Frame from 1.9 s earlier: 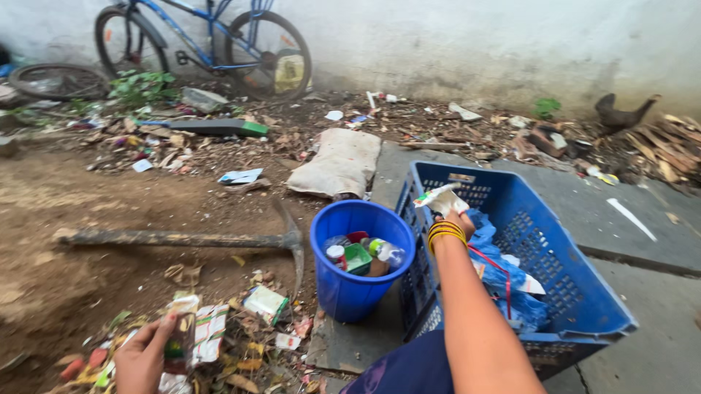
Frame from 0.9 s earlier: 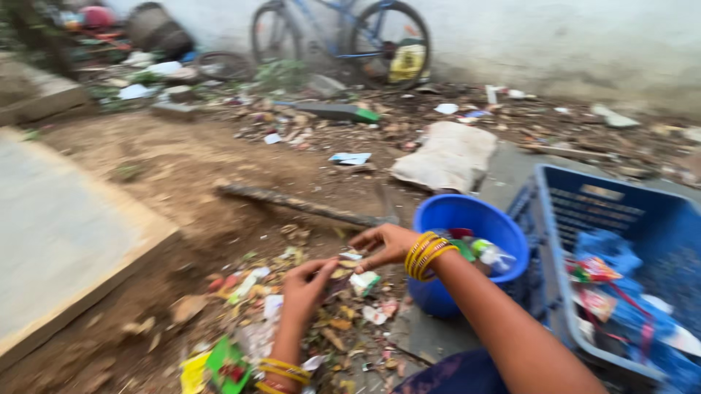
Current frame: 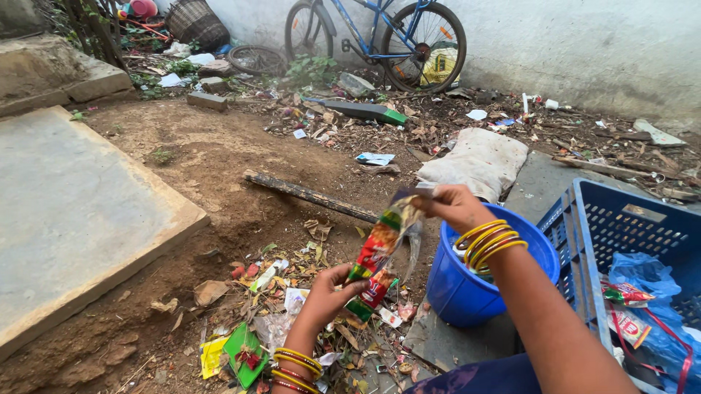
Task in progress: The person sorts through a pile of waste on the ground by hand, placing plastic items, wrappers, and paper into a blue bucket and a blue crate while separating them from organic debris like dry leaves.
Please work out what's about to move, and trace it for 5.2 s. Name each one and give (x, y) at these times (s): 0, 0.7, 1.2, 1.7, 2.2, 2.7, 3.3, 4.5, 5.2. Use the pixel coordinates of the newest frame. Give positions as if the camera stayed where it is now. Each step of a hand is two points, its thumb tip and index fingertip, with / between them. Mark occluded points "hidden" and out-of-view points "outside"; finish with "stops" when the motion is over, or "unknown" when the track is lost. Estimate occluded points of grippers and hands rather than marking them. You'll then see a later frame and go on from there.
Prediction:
strip of red and green snack sachets: (376, 263) (372, 260) (390, 268) (380, 282) (324, 289) (335, 284) (380, 297) (352, 301) (337, 298)
torn end of snack sachet strip: hidden hidden (439, 200) (496, 205) (657, 245) hidden hidden hidden hidden
left hand: (366, 286)/(368, 274) (367, 291)/(358, 261) (368, 298)/(366, 296) (358, 298)/(350, 297) (319, 291)/(313, 293) (326, 289)/(324, 288) (382, 296)/(376, 294) (361, 286)/(358, 283) (322, 259)/(330, 259)
right hand: (418, 205)/(411, 204) (434, 190)/(429, 195) (474, 174)/(471, 174) (539, 186)/(541, 188) (694, 258)/(693, 263) (680, 228)/outside (394, 287)/(387, 263) (370, 289)/(378, 287) (349, 267)/(335, 228)

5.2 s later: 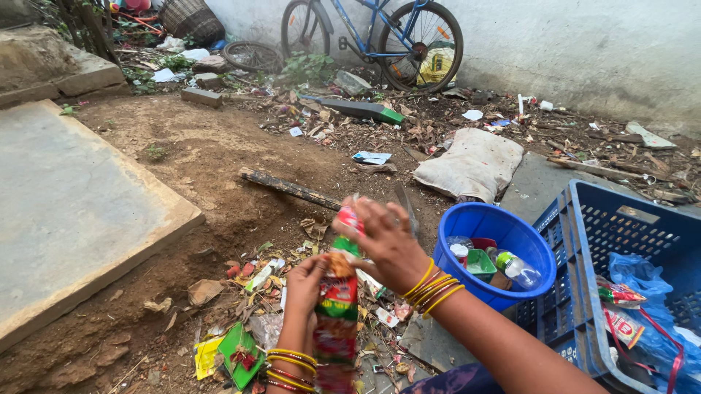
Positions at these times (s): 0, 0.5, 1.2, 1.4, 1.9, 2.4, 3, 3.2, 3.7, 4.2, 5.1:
strip of red and green snack sachets: (338, 295) (332, 270) (374, 300) (374, 299) (369, 296) (354, 296) (365, 291) (364, 302) (357, 309) (354, 308) (348, 307)
left hand: (324, 256)/(331, 256) (287, 246)/(292, 244) (364, 289)/(358, 280) (361, 287)/(357, 280) (362, 280)/(358, 278) (353, 270)/(356, 277) (327, 286)/(325, 283) (351, 298)/(345, 289) (364, 290)/(363, 280) (365, 280)/(358, 278) (356, 276)/(360, 281)
right hand: (352, 264)/(340, 226) (359, 285)/(357, 281) (374, 293)/(376, 285) (378, 288)/(377, 281) (368, 285)/(376, 282) (365, 278)/(361, 277) (408, 272)/(404, 262) (401, 282)/(392, 275) (374, 294)/(380, 287) (371, 285)/(380, 283) (366, 292)/(371, 291)

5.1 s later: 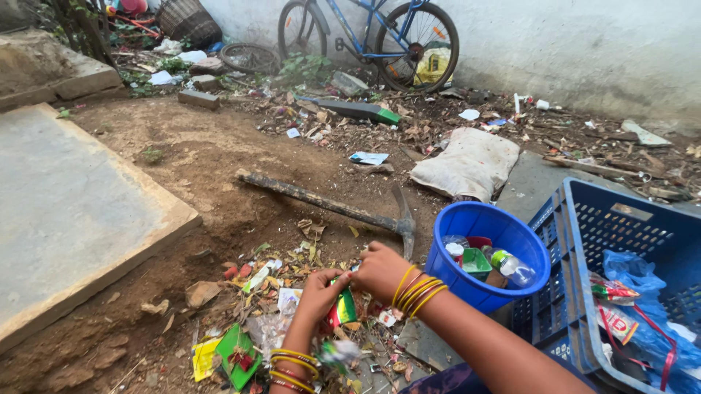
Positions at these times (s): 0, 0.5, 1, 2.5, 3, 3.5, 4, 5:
strip of red and green snack sachets: (343, 306) (336, 267) (340, 242) (344, 274) (367, 263) (360, 257) (376, 284) (377, 290)
left hand: (350, 275)/(354, 280) (321, 252)/(326, 251) (337, 261)/(327, 254) (257, 260)/(252, 267) (336, 264)/(332, 263) (351, 269)/(351, 266) (355, 262)/(351, 258) (360, 271)/(356, 270)
right hand: (360, 291)/(365, 290) (379, 219)/(389, 195) (356, 250)/(352, 249) (374, 266)/(382, 264) (369, 241)/(371, 252) (372, 269)/(375, 193) (364, 278)/(363, 264) (366, 278)/(368, 273)

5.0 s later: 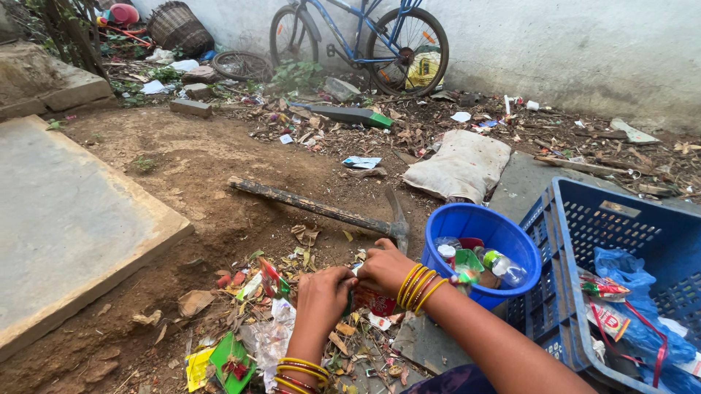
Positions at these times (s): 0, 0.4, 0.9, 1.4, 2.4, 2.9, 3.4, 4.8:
strip of red and green snack sachets: (370, 298) (344, 305) (321, 303) (404, 255) (432, 201) (653, 217) (648, 309) (648, 309)
left hand: (353, 278)/(349, 277) (343, 275)/(347, 278) (243, 289)/(246, 285) (173, 301)/(174, 302) (296, 251)/(294, 245) (286, 242)/(285, 239) (273, 244)/(269, 240) (288, 352)/(261, 353)
right hand: (360, 285)/(362, 280) (349, 291)/(350, 287) (345, 314)/(347, 295) (406, 241)/(406, 235) (434, 187)/(438, 183) (661, 222)/(668, 224) (567, 233)/(581, 223) (384, 288)/(374, 271)

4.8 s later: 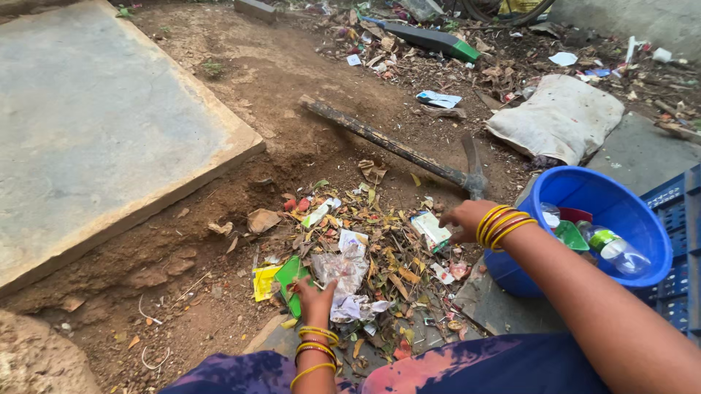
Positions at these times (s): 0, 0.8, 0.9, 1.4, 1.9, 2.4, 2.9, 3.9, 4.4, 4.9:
clear plastic bag: (338, 270) (363, 226) (385, 222) (449, 220) (460, 234) (465, 239) (544, 194) hidden hidden hidden
left hand: (333, 282)/(307, 278) (354, 231)/(340, 218) (368, 226)/(354, 211) (403, 214)/(378, 195) (418, 240)/(401, 208) (421, 243)/(409, 211) (408, 230)/(397, 204) (318, 232)/(305, 224) (329, 298)/(302, 289) (327, 301)/(308, 293)
right hand: (450, 244)/(440, 224) (421, 250)/(425, 232) (416, 262)/(418, 229) (447, 226)/(440, 225) (463, 223)/(453, 212) (459, 211)/(454, 194) (542, 187)/(548, 178) (649, 191)/(672, 168) (449, 263)/(435, 244) (374, 301)/(368, 281)

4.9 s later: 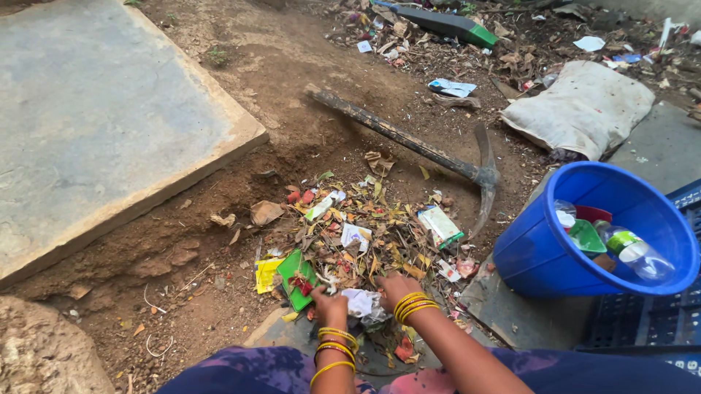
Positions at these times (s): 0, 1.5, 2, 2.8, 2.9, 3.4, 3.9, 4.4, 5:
green and cream spice packet: (440, 227) (440, 227) (440, 227) (440, 227) (441, 215) (372, 148) (301, 207) (307, 201) (314, 201)
small blue sachet: hidden hidden hidden hidden hidden (427, 202) (427, 202) (430, 219) (409, 162)
left hand: (337, 297)/(318, 289) (340, 242)/(331, 235) (323, 260)/(308, 250) (308, 228)/(300, 220) (309, 223)/(303, 217) (312, 209)/(314, 209) (292, 229)/(294, 227) (295, 224)/(297, 222) (301, 223)/(304, 221)

